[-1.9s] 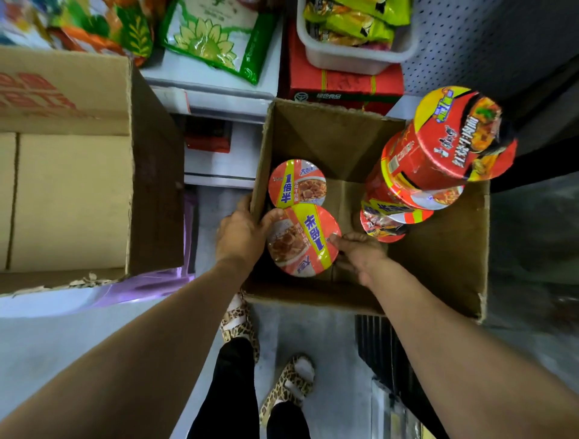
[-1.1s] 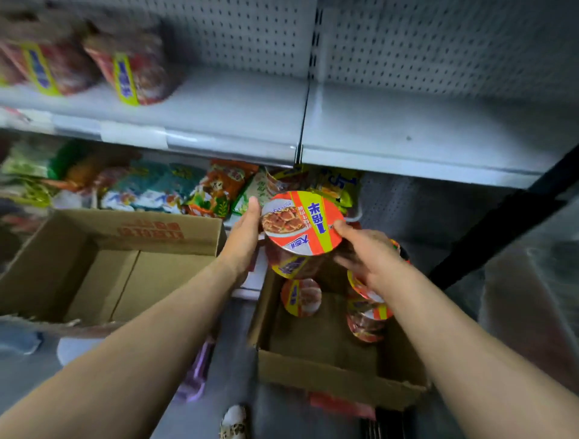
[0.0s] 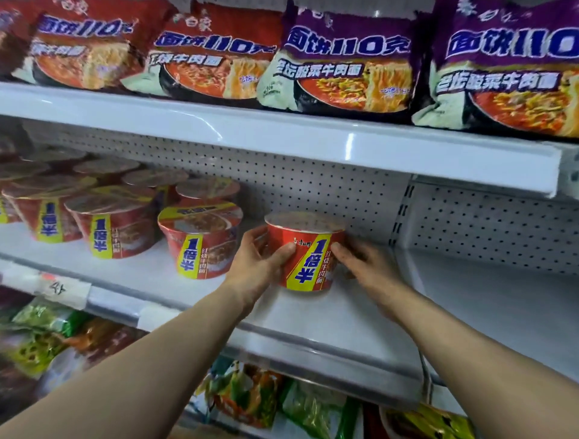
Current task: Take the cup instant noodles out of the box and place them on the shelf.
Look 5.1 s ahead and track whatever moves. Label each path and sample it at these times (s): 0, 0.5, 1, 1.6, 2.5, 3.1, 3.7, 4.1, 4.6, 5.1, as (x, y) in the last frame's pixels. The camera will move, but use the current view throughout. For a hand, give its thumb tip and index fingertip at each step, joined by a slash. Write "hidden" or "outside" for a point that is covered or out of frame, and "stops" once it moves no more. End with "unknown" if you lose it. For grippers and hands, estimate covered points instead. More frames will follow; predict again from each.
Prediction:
large red noodle cup with yellow stripe: (305, 252) (288, 230) (284, 218) (284, 210) stops
left hand: (294, 249)/(272, 230) (281, 230)/(260, 210) (288, 224)/(271, 214) (403, 276)/(365, 238) outside outside outside outside outside outside/(352, 329)
right hand: (332, 244)/(332, 233) (309, 230)/(310, 219) (314, 224)/(320, 205) (440, 283)/(445, 230) outside outside outside outside outside outside/(490, 383)

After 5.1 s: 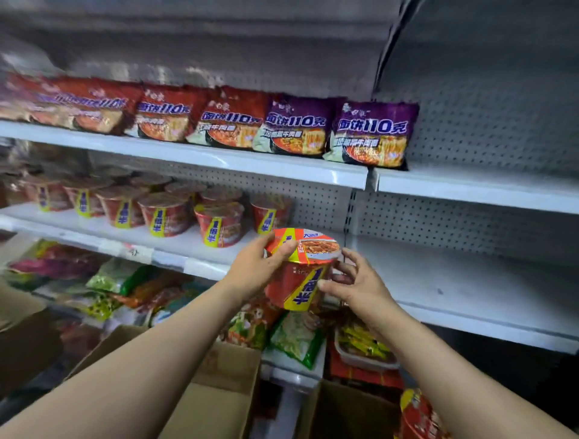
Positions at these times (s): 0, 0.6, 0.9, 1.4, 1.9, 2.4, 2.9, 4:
large red noodle cup with yellow stripe: (301, 269) (268, 238) (270, 236) stops
left hand: (298, 242)/(283, 234) (271, 240)/(259, 222) (271, 237)/(265, 221) (268, 230)/(267, 222) (261, 229)/(263, 221) (261, 229)/(262, 218) (334, 281)/(325, 255) (418, 408)/(404, 389)
right hand: (315, 285)/(334, 255) (273, 245)/(292, 229) (274, 244)/(291, 229) (271, 247)/(287, 230) (266, 245)/(285, 230) (275, 247)/(295, 231) (365, 291)/(374, 263) (435, 417)/(461, 416)

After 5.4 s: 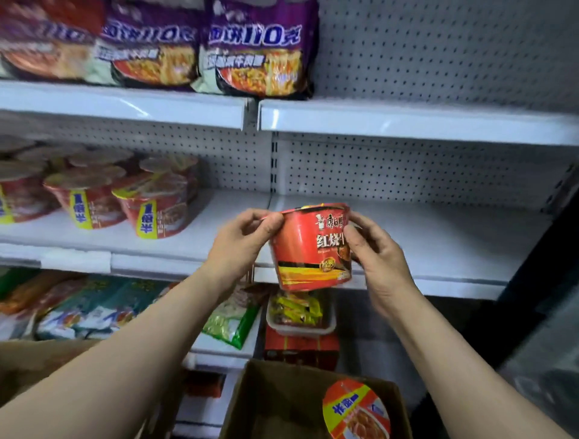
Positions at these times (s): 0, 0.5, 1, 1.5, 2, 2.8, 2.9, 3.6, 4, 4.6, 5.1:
small red noodle cup: (311, 246) (281, 204) (286, 192) (295, 193) stops
large red noodle cup with yellow stripe: (356, 412) (356, 412) (356, 412) (356, 412) (356, 412) (356, 412) (356, 412) (356, 415) (356, 415) (331, 405) (272, 297)
left hand: (278, 224)/(280, 228) (259, 173)/(256, 165) (280, 184)/(273, 172) (289, 184)/(280, 172) (296, 184)/(283, 175) (341, 325)/(332, 288) (339, 344)/(331, 308) (343, 422)/(334, 393) (349, 424)/(339, 393) (326, 376)/(310, 364) (250, 253)/(236, 268)
right hand: (345, 230)/(344, 216) (295, 197)/(300, 187) (292, 195)/(302, 179) (301, 196)/(310, 180) (319, 205)/(331, 184) (386, 326)/(395, 291) (389, 348)/(398, 313) outside/(384, 423) outside/(374, 427) (345, 402)/(354, 388) (285, 301)/(295, 286)

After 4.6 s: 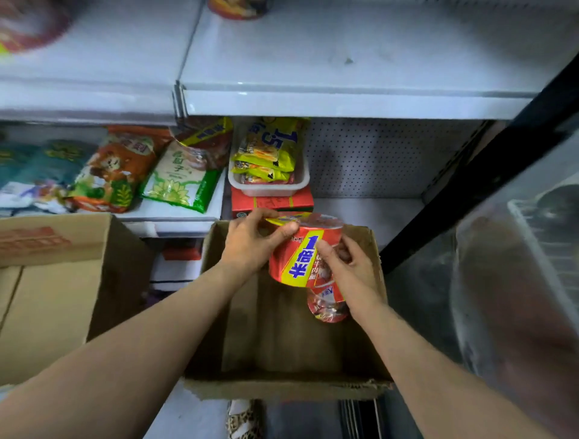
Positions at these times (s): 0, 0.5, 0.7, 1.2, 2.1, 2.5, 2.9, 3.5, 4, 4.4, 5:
large red noodle cup with yellow stripe: (304, 250) (185, 91) outside outside outside outside outside stops
large red noodle cup with yellow stripe: (329, 294) (329, 294) (329, 294) (329, 294) (329, 294) (329, 294) (329, 294) (329, 294) (334, 270) (331, 275) (326, 271)
left hand: (297, 223)/(279, 215) outside/(129, 61) outside outside outside outside (191, 6)/outside (315, 192)/(295, 161) (302, 230)/(294, 220) (293, 236)/(289, 213) (294, 235)/(290, 212)
right hand: (319, 246)/(328, 233) (208, 84)/(236, 83) outside (157, 18)/outside outside outside (243, 18)/outside (359, 201)/(377, 170) (334, 277)/(337, 284) (333, 286)/(341, 300) (331, 285)/(334, 295)

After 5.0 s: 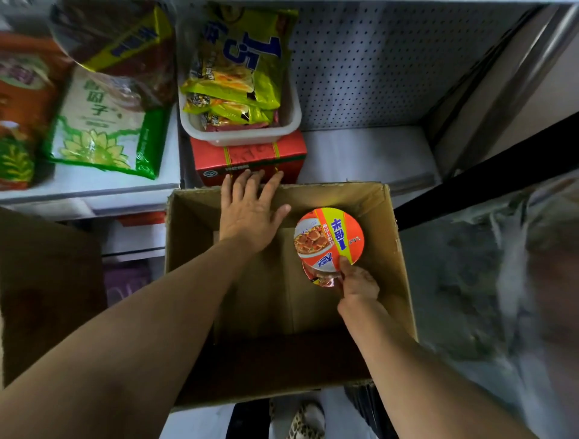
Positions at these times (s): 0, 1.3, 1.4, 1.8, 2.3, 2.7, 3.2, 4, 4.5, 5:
small red noodle cup: (321, 276) (321, 276) (321, 276) (321, 276) (321, 276) (321, 276) (321, 276) (321, 276) (327, 260) (318, 252)

